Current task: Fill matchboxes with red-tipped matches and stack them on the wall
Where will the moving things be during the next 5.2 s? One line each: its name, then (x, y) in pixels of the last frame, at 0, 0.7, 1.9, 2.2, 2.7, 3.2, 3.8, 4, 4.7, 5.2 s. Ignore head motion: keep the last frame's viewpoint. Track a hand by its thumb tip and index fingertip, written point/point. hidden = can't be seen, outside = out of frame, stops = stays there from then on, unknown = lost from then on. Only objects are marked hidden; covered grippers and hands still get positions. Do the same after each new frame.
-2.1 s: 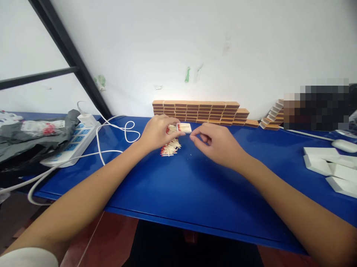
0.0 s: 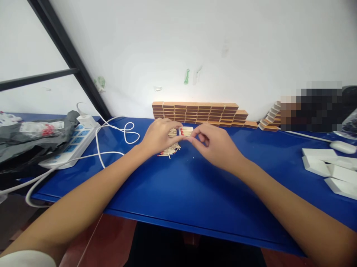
pinch of red-tipped matches: hidden (161, 159) (189, 136) (188, 134) hidden hidden hidden hidden hidden hidden
pinch of red-tipped matches: hidden hidden hidden hidden hidden hidden (167, 156) (167, 158) (187, 133) (187, 133)
left hand: (188, 138)/(183, 128) (184, 131)/(177, 123) (189, 145)/(185, 134) (188, 142)/(183, 131) (183, 132)/(177, 124) (183, 134)/(178, 125) (184, 136)/(179, 127) (184, 136)/(179, 127) (186, 142)/(182, 130) (187, 141)/(182, 130)
right hand: (190, 139)/(193, 142) (168, 158)/(169, 160) (194, 135)/(195, 137) (193, 135)/(192, 137) (174, 156)/(176, 160) (181, 151)/(182, 153) (175, 155)/(175, 156) (174, 156)/(175, 159) (194, 135)/(194, 137) (194, 134)/(193, 136)

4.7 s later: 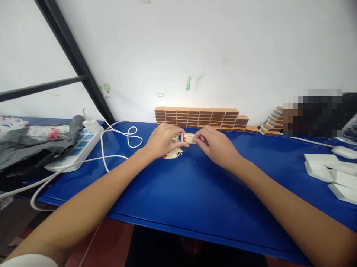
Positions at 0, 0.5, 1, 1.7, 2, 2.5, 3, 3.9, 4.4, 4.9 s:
pinch of red-tipped matches: hidden hidden hidden hidden hidden hidden hidden (168, 164) (170, 163) (181, 151)
left hand: (189, 147)/(184, 134) (190, 146)/(185, 135) (185, 138)/(180, 129) (186, 139)/(180, 130) (183, 139)/(179, 130) (192, 151)/(188, 138) (186, 141)/(183, 134) (188, 141)/(182, 134) (188, 142)/(182, 134) (185, 143)/(182, 134)
right hand: (196, 140)/(196, 141) (196, 139)/(195, 141) (174, 161)/(174, 163) (177, 162)/(177, 164) (184, 151)/(185, 152) (196, 139)/(196, 140) (190, 145)/(188, 147) (172, 164)/(174, 164) (173, 163)/(173, 164) (186, 149)/(187, 151)

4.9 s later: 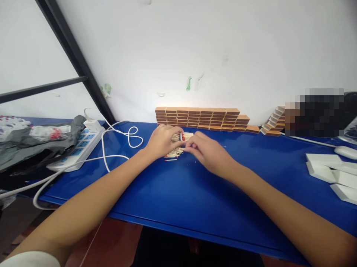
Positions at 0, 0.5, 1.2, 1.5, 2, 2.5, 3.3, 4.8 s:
pinch of red-tipped matches: (181, 150) (191, 139) (190, 139) hidden hidden hidden hidden hidden
pinch of red-tipped matches: hidden hidden hidden hidden hidden (171, 161) (191, 137) hidden
left hand: (185, 142)/(183, 134) (192, 150)/(187, 137) (191, 149)/(186, 136) (191, 145)/(186, 136) (184, 137)/(178, 130) (185, 138)/(179, 130) (190, 149)/(186, 137) (190, 150)/(186, 139)
right hand: (186, 148)/(188, 150) (193, 141)/(195, 142) (196, 141)/(195, 143) (196, 140)/(196, 140) (178, 158)/(178, 158) (179, 160)/(179, 162) (197, 138)/(198, 140) (197, 143)/(192, 144)

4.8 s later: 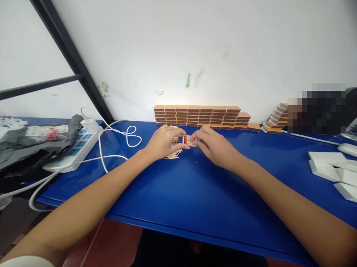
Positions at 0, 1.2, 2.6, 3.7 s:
white matchbox tray full of matches: (190, 140) (189, 139) (190, 132) (190, 132)
left hand: (189, 149)/(185, 138) (191, 147)/(185, 138) (191, 140)/(184, 132) (193, 139)/(185, 132)

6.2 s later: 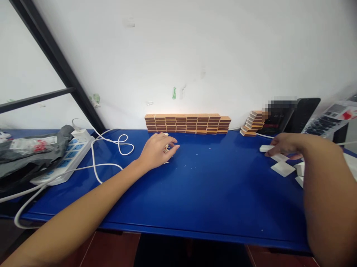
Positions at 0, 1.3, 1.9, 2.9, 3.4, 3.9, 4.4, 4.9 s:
white matchbox tray: hidden (170, 134) (167, 131) (177, 143) (179, 148) (185, 150) stops
small bunch of red-tipped matches: hidden hidden hidden (186, 159) (194, 151) (187, 148) (185, 152) (185, 152)
left hand: (179, 147)/(177, 145) (173, 141)/(169, 133) (168, 137)/(165, 128) (177, 149)/(175, 139) (180, 155)/(177, 145) (186, 158)/(182, 146) stops
right hand: (259, 148)/(267, 143) (196, 148)/(198, 143) (186, 149)/(188, 149) (190, 160)/(194, 162) (199, 154)/(202, 154) (192, 150)/(194, 151) (191, 152)/(190, 155) (191, 151)/(191, 154)

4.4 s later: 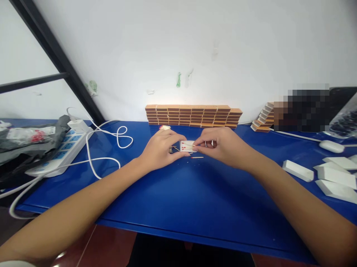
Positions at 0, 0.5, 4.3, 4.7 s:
white matchbox tray: (188, 146) (188, 146) (190, 148) (180, 135)
small bunch of red-tipped matches: (189, 147) (188, 147) (190, 151) (181, 138)
left hand: (190, 155)/(187, 141) (190, 156)/(186, 141) (192, 157)/(187, 143) (183, 144)/(178, 131)

